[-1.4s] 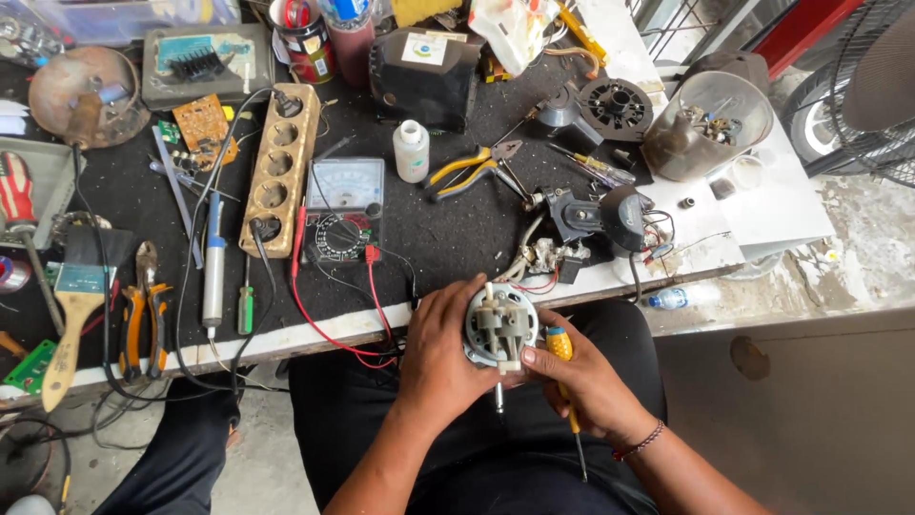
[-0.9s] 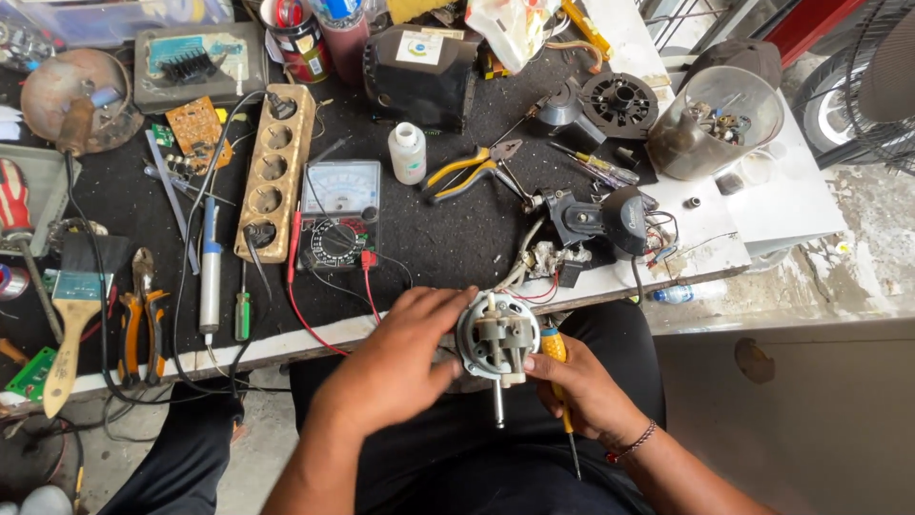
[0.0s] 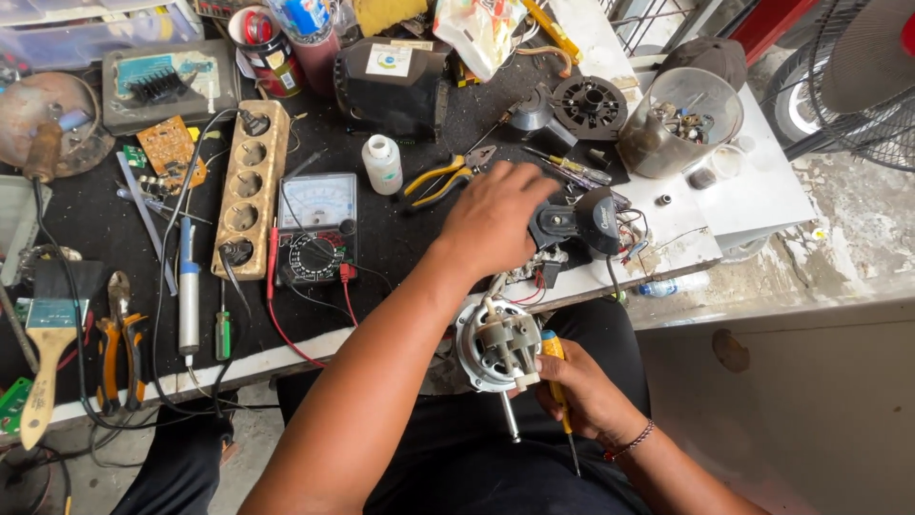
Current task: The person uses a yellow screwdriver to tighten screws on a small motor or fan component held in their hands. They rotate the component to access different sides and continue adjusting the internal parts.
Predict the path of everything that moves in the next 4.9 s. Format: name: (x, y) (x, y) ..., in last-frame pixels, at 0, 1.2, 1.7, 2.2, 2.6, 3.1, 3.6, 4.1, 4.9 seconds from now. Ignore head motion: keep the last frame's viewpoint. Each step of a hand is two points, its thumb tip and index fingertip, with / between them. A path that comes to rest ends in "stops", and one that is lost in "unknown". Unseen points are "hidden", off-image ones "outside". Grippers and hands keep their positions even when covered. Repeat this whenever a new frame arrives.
silver fan motor with gearbox: (499, 345) (509, 355) (517, 359) (539, 345) (544, 318) (546, 316) (532, 312) (540, 314) (550, 310)
yellow screwdriver with blue cap: (558, 381) (571, 393) (578, 392) (598, 385) (601, 358) (601, 358) (587, 353) (591, 358) (603, 352)
black fan neck bracket with wires: (580, 222) (598, 219) (525, 199) (433, 217) (403, 245) (397, 264) (378, 270) (357, 267) (357, 267)
left hand: (527, 237)/(557, 183) (529, 226)/(557, 206) (468, 244)/(486, 199) (424, 267)/(404, 231) (420, 291)/(383, 259) (434, 315)/(385, 286) (427, 317)/(378, 294) (467, 326)/(469, 279) (467, 291)/(473, 261)
right hand: (531, 360)/(520, 373) (543, 369)/(533, 379) (551, 372)/(539, 383) (580, 360)/(559, 378) (584, 337)/(569, 344) (587, 334)/(572, 342) (571, 325)/(558, 337) (579, 331)/(563, 339) (589, 333)/(573, 334)

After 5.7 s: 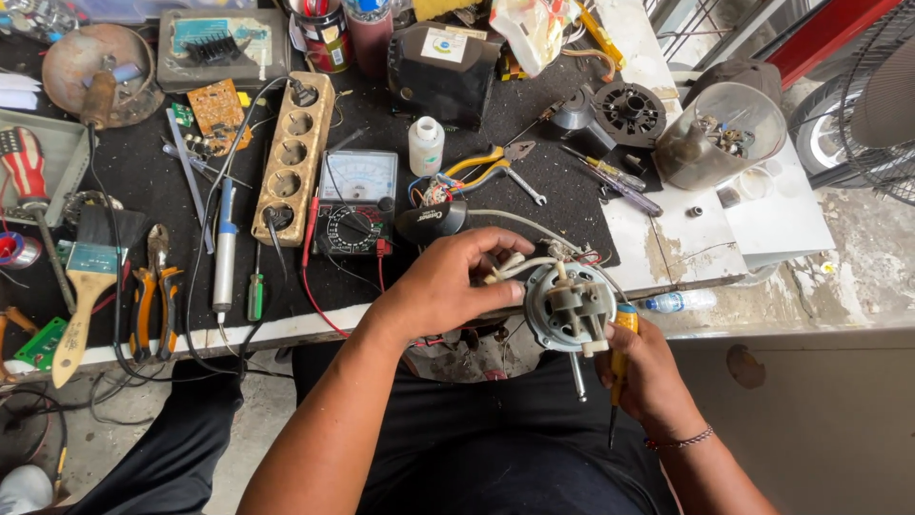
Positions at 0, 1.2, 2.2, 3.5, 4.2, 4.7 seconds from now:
silver fan motor with gearbox: (570, 305) (569, 286) (565, 283) (566, 282) (557, 300) (556, 308)
yellow screwdriver with blue cap: (620, 356) (606, 360) (604, 354) (600, 352) (594, 361) (596, 365)
left hand: (520, 293)/(531, 255) (529, 286)/(532, 263) (530, 282)/(543, 270) (534, 285)/(549, 276) (534, 314)/(541, 301) (534, 320)/(539, 310)
right hand: (603, 329)/(602, 341) (596, 311)/(584, 311) (589, 300)/(581, 300) (587, 300)/(578, 299) (576, 322)/(569, 315) (575, 330)/(566, 320)

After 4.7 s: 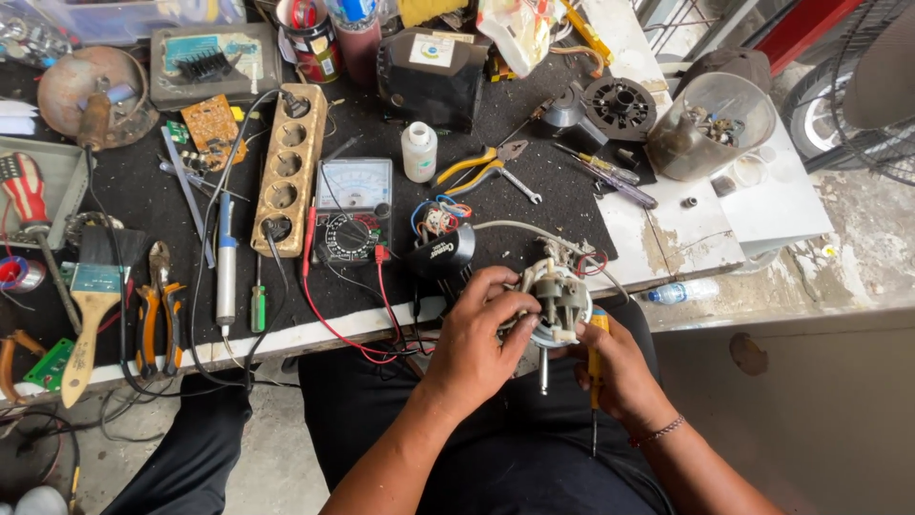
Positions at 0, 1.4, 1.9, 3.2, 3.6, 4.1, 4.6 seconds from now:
yellow screwdriver with blue cap: (596, 358) (601, 360) (603, 361) (610, 259) (606, 261) (574, 284) (579, 293)
left hand: (531, 316)/(536, 307) (569, 344)/(523, 258) (571, 350)/(541, 246) (570, 354)/(539, 259) stops
right hand: (574, 324)/(565, 315) (575, 327)/(573, 310) (576, 326)/(574, 309) (607, 247)/(627, 228) (601, 254)/(622, 235) (588, 301)/(565, 245) (565, 312)/(575, 255)

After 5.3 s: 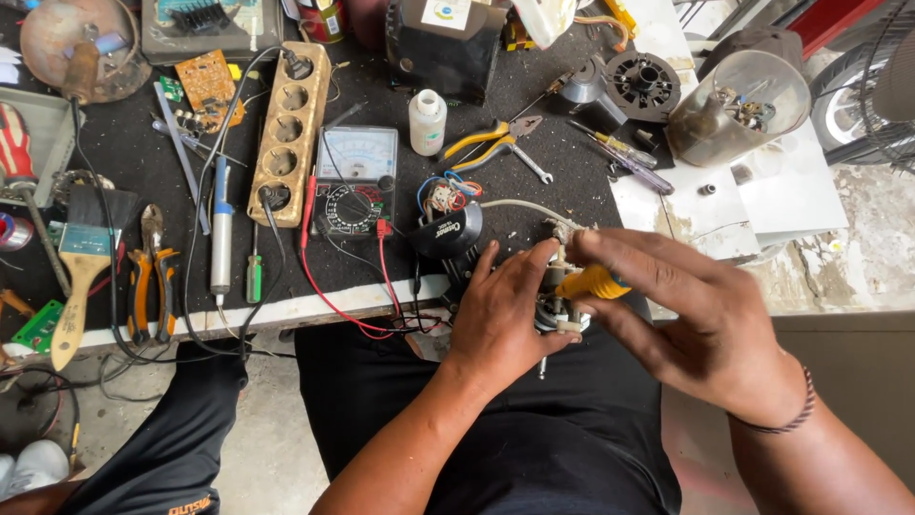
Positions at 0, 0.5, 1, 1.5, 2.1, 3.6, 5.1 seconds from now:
right hand: (593, 311)/(590, 241) (596, 314)/(586, 251) (603, 308)/(585, 237) (603, 307)/(585, 233) (589, 332)/(605, 223) (608, 332)/(578, 261) (586, 313)/(596, 240)

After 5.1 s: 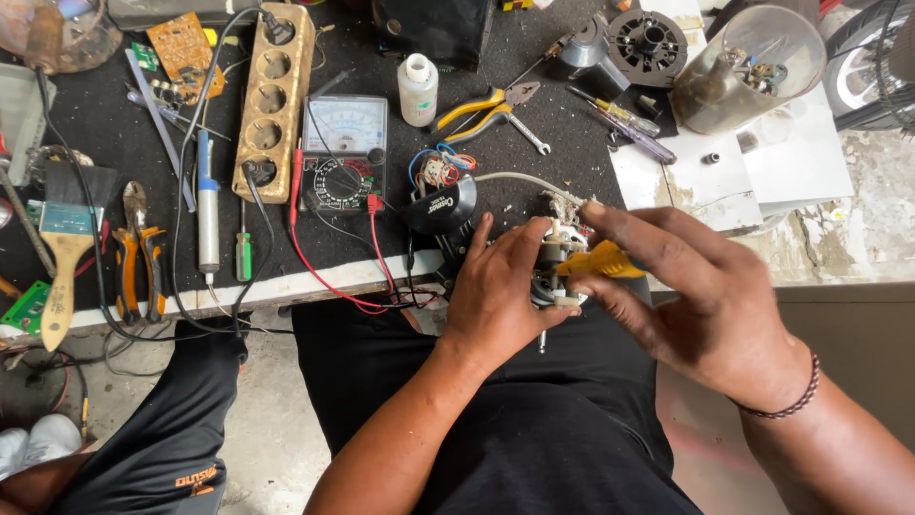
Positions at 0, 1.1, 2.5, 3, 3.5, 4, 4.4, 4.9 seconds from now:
yellow screwdriver with blue cap: (598, 260) (579, 278) (631, 319) (621, 320) (632, 323) (643, 329) (641, 325) (632, 323)
left hand: (574, 315)/(550, 225) (574, 315)/(549, 226) (568, 316)/(552, 223) (570, 316)/(542, 220) (570, 315)/(521, 212) (560, 312)/(529, 209) (560, 309)/(542, 210) (555, 320)/(550, 226)
right hand: (582, 291)/(593, 214) (581, 311)/(562, 252) (588, 287)/(581, 265) (585, 285)/(580, 265) (604, 281)/(592, 266) (621, 287)/(603, 266) (617, 285)/(597, 263) (595, 287)/(594, 264)

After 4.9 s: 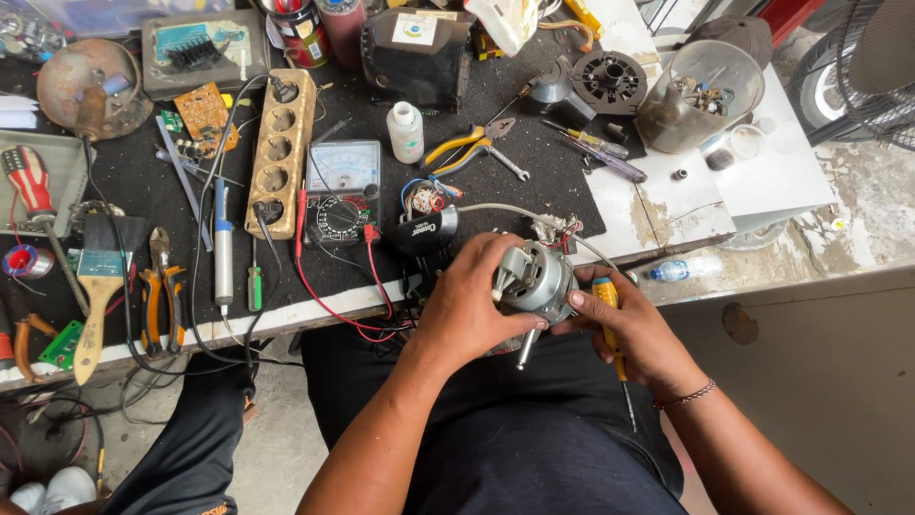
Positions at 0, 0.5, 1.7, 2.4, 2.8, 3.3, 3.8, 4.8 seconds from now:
silver fan motor with gearbox: (535, 282) (530, 285) (531, 293) (528, 289) (520, 280) (514, 260) (516, 264) (505, 275)
yellow screwdriver with blue cap: (612, 326) (606, 305) (598, 259) (637, 273) (614, 282) (597, 266) (605, 274) (606, 276)
small black capacitor with red wires: hidden hidden (584, 269) (602, 268) (583, 279) (570, 259) (578, 265) (581, 264)
left hand: (538, 326)/(525, 240) (526, 329)/(506, 251) (530, 334)/(513, 282) (533, 319)/(519, 286) (531, 300)/(524, 292) (529, 285)/(538, 278) (532, 308)/(544, 278) (532, 326)/(508, 243)
right hand: (572, 294)/(575, 275) (552, 317)/(579, 262) (576, 272)/(572, 223) (599, 296)/(601, 263) (576, 306)/(570, 268) (571, 280)/(564, 244) (581, 293)/(572, 251) (587, 294)/(573, 252)

